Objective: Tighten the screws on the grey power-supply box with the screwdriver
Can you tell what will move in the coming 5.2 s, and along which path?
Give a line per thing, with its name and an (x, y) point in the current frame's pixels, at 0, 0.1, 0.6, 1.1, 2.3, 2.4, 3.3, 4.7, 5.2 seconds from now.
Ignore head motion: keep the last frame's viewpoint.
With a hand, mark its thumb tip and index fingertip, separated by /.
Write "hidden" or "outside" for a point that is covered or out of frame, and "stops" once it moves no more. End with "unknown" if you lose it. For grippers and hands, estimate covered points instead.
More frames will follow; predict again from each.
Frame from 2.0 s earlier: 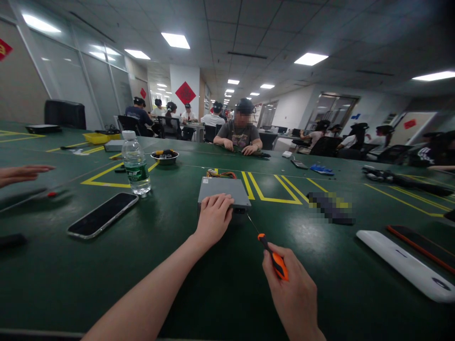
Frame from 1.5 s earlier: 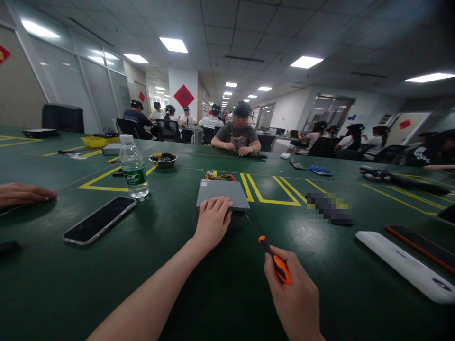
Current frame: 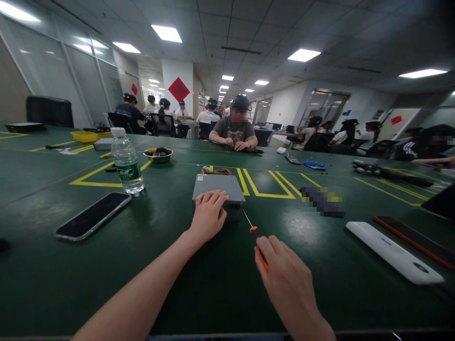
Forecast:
orange and black screwdriver: (258, 239) (258, 238) (260, 235) (263, 238) (261, 237) (263, 236) (246, 240) (241, 237) (242, 237)
right hand: (260, 246)/(258, 249) (259, 247)/(258, 247) (262, 240)/(263, 245) (262, 244)/(268, 244) (258, 242)/(265, 241) (263, 241)/(267, 244) (245, 247)/(247, 240) (241, 243)/(242, 239) (243, 244)/(238, 241)

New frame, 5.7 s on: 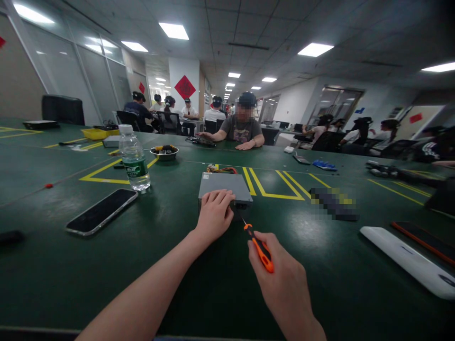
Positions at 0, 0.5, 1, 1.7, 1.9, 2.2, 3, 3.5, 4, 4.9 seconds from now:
orange and black screwdriver: (255, 239) (258, 236) (253, 238) (257, 236) (257, 237) (255, 236) (255, 235) (252, 238) (279, 242) (262, 204)
left hand: (228, 207)/(236, 199) (229, 208)/(236, 200) (230, 208)/(236, 199) (231, 207)/(237, 195) (230, 207)/(237, 195) (230, 207)/(237, 195) (231, 207)/(237, 195) (232, 205)/(237, 196) (231, 205)/(237, 195) (198, 189)/(196, 200)
right hand: (256, 243)/(253, 239) (260, 236)/(258, 242) (249, 243)/(251, 230) (253, 238)/(256, 231) (258, 239)/(256, 235) (252, 238)/(255, 231) (252, 235)/(254, 234) (255, 249)/(244, 236) (275, 250)/(274, 236) (255, 204)/(253, 205)

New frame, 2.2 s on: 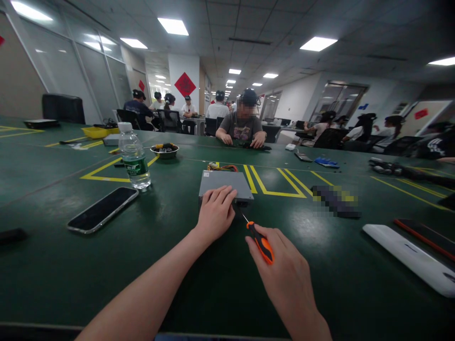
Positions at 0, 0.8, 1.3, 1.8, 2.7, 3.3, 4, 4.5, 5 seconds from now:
orange and black screwdriver: (256, 235) (257, 234) (253, 237) (281, 240) (264, 203) (257, 212) (267, 204) (270, 200) (266, 200)
left hand: (231, 205)/(238, 193) (232, 205)/(238, 193) (233, 204)/(238, 194) (232, 203)/(238, 193) (199, 188)/(197, 199) (202, 192)/(201, 205) (53, 150)/(75, 165) unknown
right hand: (253, 237)/(256, 230) (253, 233)/(256, 233) (257, 248)/(246, 234) (276, 248)/(276, 235) (256, 203)/(254, 203) (255, 217)/(250, 214) (264, 212)/(260, 207) (267, 206)/(263, 203) (264, 205)/(259, 204)

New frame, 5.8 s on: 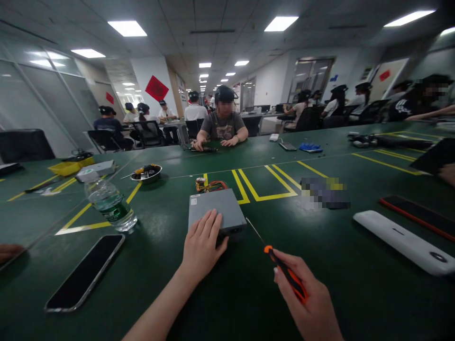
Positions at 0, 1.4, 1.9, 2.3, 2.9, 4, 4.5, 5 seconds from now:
orange and black screwdriver: (277, 260) (270, 275) (267, 270) (267, 272) (271, 271) (270, 279) (267, 282) (267, 283)
right hand: (278, 271)/(273, 255) (270, 287)/(266, 270) (272, 281)/(267, 273) (267, 287)/(264, 271) (273, 288)/(266, 275) (271, 292)/(272, 278) (262, 300)/(265, 275) (267, 298)/(264, 275)

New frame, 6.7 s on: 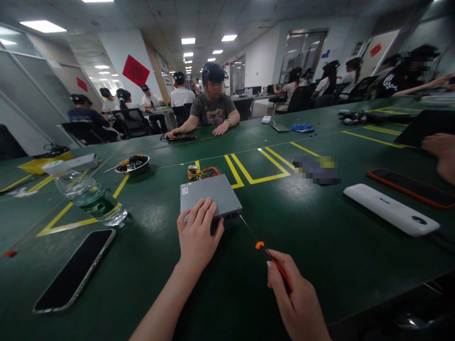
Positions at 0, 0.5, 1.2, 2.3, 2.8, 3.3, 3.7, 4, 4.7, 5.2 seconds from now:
right hand: (270, 268)/(264, 253) (274, 262)/(268, 245) (278, 257)/(265, 245) (273, 266)/(266, 247) (271, 272)/(266, 250) (270, 269)/(266, 251) (271, 268)/(266, 248) (266, 271)/(259, 253) (268, 271)/(259, 252) (267, 276)/(263, 258)

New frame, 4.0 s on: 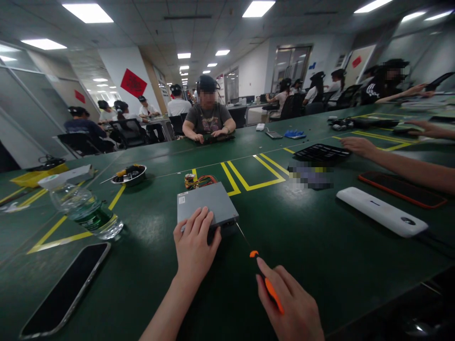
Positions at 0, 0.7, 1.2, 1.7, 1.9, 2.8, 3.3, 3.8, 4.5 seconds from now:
orange and black screwdriver: (261, 266) (263, 265) (262, 272) (251, 268) (247, 270) (246, 271) (247, 271) (243, 275) (243, 274)
right hand: (263, 280)/(255, 261) (265, 279)/(256, 260) (264, 285)/(260, 266) (255, 282)/(250, 264) (254, 285)/(247, 268) (250, 284)/(245, 271) (247, 285)/(247, 266) (250, 287)/(239, 268) (249, 288)/(238, 268)

